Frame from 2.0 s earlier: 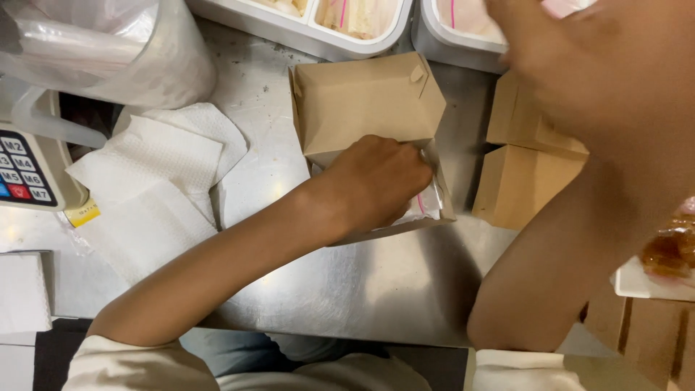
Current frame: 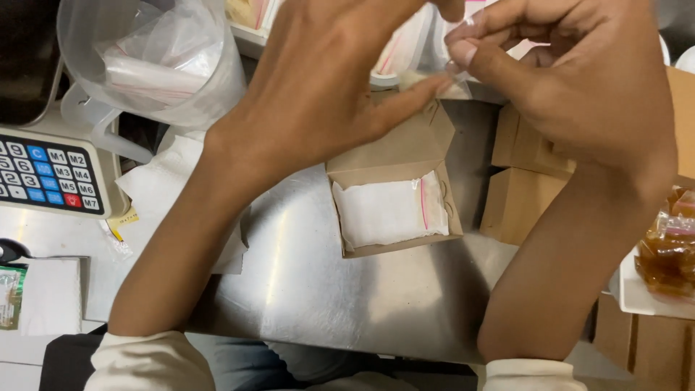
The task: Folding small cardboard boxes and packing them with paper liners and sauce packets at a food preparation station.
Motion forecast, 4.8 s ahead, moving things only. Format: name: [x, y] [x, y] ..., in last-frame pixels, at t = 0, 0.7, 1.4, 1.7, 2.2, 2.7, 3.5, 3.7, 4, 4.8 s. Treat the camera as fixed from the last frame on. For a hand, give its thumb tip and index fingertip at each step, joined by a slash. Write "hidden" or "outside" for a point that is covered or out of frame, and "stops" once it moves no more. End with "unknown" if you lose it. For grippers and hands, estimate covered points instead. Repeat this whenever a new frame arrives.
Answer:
small zip bag of pale slices: [434, 80] [424, 104] [439, 212] [424, 214] [429, 220] [394, 209] stops
small zip bag of white powder: hidden hidden hidden hidden hidden hidden [481, 25] [498, 18] [471, 58] [338, 220]
left hand: [446, 61]/[438, 22] [410, 117]/[418, 94] [400, 202]/[428, 192] [377, 185]/[410, 198] [391, 195]/[435, 182] [323, 172]/[355, 174] [307, 134]/[321, 108] [299, 127]/[330, 94] [305, 118]/[336, 88] [309, 125]/[336, 78]
right hand: [456, 37]/[462, 45] outside/[533, 25] [540, 15]/[507, 33] [559, 18]/[515, 25] outside/[554, 14] [449, 47]/[469, 46] [495, 39]/[481, 53] [519, 14]/[504, 31] [523, 9]/[517, 28] [356, 207]/[347, 235]

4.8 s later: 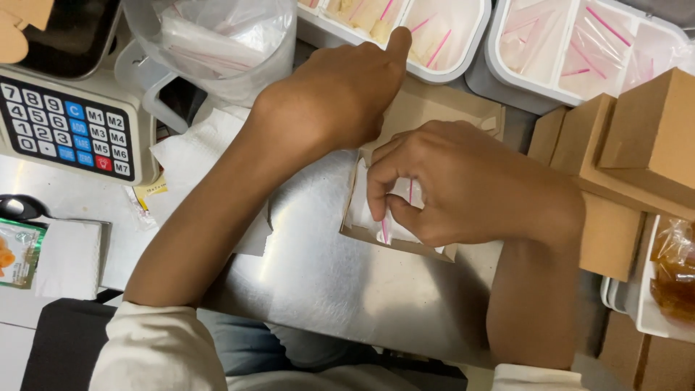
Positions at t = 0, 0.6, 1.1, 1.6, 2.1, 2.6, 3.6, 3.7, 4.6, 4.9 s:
small zip bag of white powder: [382, 212] [368, 209] [371, 197] [365, 199] [353, 196] [353, 190] stops
small zip bag of white powder: hidden hidden hidden hidden hidden hidden hidden [586, 16] [363, 205] [374, 204]
left hand: [354, 113]/[387, 67] [356, 119]/[385, 68] [352, 110]/[389, 66] [344, 102]/[387, 63] [346, 119]/[382, 73] [344, 98]/[381, 62] [341, 96]/[374, 80] [340, 93]/[373, 82] [352, 101]/[388, 66] [351, 100]/[391, 56]
right hand: [404, 201]/[391, 228] [401, 201]/[349, 218] [417, 181]/[431, 211] [389, 197]/[408, 205] [383, 199]/[352, 208] [578, 46]/[533, 12] [567, 12]/[571, 44] outside/[616, 25] [370, 201]/[352, 207] [385, 224]/[389, 223]

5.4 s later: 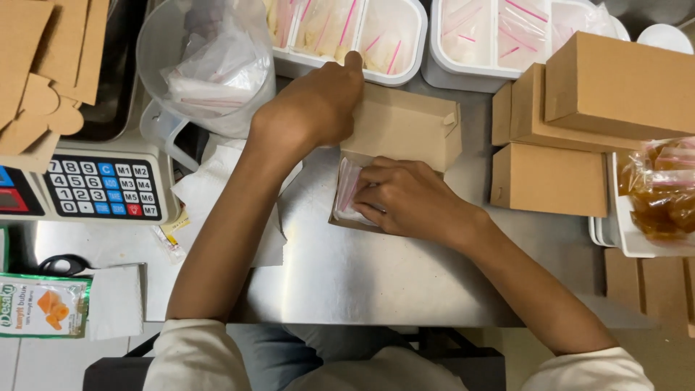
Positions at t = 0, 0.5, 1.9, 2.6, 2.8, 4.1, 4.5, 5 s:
zip packet of amber sauce: hidden hidden [668, 187] [480, 121] [484, 120] [474, 140] [466, 137] [463, 145]
left hand: [320, 115]/[345, 87] [363, 105]/[345, 84] [481, 128]/[468, 80] [501, 89]/[497, 88] [500, 85]/[496, 85] [484, 147]/[480, 145] [467, 128]/[471, 140] [467, 147]/[471, 144]
right hand: [354, 204]/[364, 199] [602, 201]/[601, 195] [690, 199]/outside [479, 169]/[451, 140] [479, 167]/[454, 156] [496, 137]/[489, 125] [484, 141]/[483, 121] [479, 142]/[472, 134]

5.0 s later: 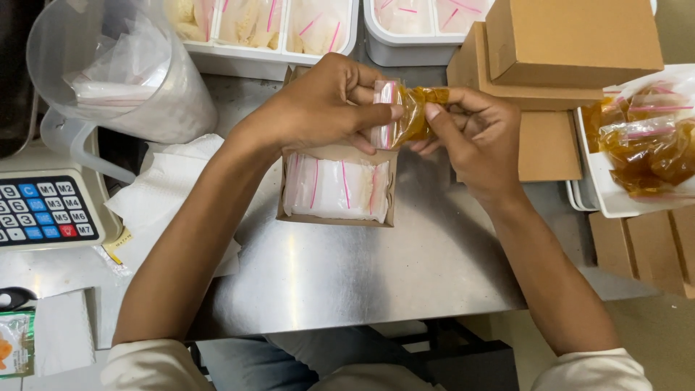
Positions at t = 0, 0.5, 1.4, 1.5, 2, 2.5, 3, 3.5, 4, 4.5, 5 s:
zip packet of amber sauce: [408, 114] [412, 97] [404, 105] [405, 92] [410, 102] [401, 89] [403, 118] [383, 121] [324, 183] [349, 196] [346, 196]
left hand: [408, 113]/[416, 112] [400, 100]/[404, 86] [401, 79]/[398, 91] [404, 61]/[403, 70] [411, 69]/[418, 66] [404, 64]/[401, 60] [419, 91]/[432, 72] [397, 104]/[399, 84] [315, 171]/[329, 189] [338, 180]/[361, 196] [324, 209]/[341, 197]
right hand: [425, 108]/[419, 101] [463, 94]/[434, 100] [441, 102]/[416, 128] [438, 106]/[416, 117] [415, 146]/[408, 120] [430, 120]/[419, 107] [425, 144]/[396, 124] [435, 130]/[381, 140] [435, 125]/[392, 122] [456, 112]/[415, 109] [449, 112]/[413, 110]

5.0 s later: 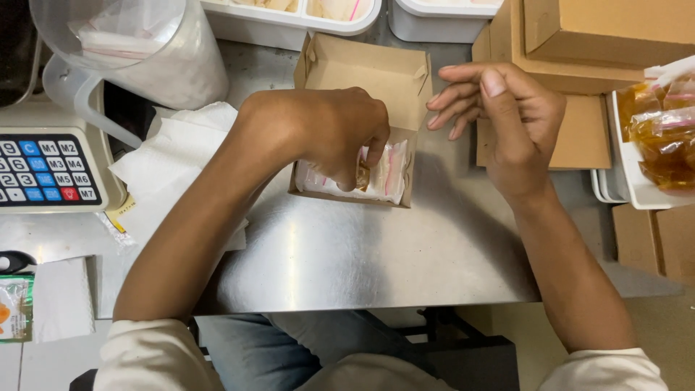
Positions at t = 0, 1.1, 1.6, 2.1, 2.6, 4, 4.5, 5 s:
zip packet of amber sauce: [364, 172] [372, 169] [374, 168] [384, 163] stops
zip packet of amber sauce: hidden hidden hidden hidden outside outside outside [517, 88]
left hand: [341, 183]/[359, 172] [339, 136]/[358, 138] [361, 173]/[362, 144] [383, 163]/[367, 165] [655, 111]/[688, 114] outside outside outside/[518, 13]
right hand: [488, 76]/[446, 77] [480, 80]/[443, 83] [441, 106]/[413, 112] [447, 95]/[454, 125] [454, 93]/[471, 121] [442, 104]/[461, 124] [455, 94]/[460, 129] [467, 166]/[439, 122]

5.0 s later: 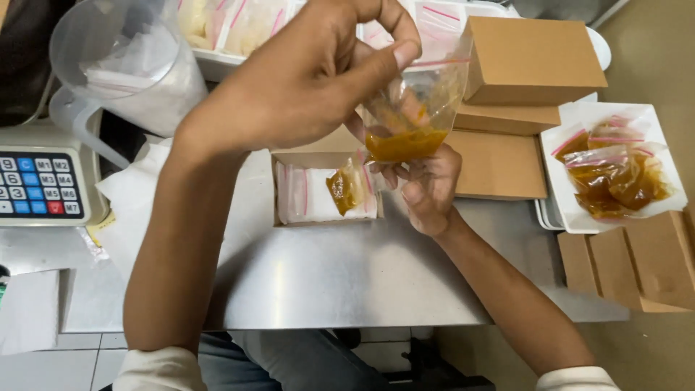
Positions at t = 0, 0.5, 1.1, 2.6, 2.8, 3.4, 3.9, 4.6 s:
zip packet of amber sauce: [413, 114] [383, 131] [391, 141] [391, 126] [393, 123] [378, 143] [287, 184] [319, 187]
left hand: [418, 50]/[409, 63] [387, 79]/[376, 106] [390, 120]/[387, 127] [384, 96]/[379, 103] [385, 96]/[383, 102] [367, 119]/[372, 123] [301, 164]/[312, 176] [304, 154]/[324, 188]
right hand: [405, 183]/[388, 150] [371, 154]/[367, 173] [395, 165]/[359, 159] [414, 147]/[376, 156] [385, 156]/[380, 172] [395, 173]/[399, 192] [418, 133]/[388, 125] [402, 134]/[377, 130]

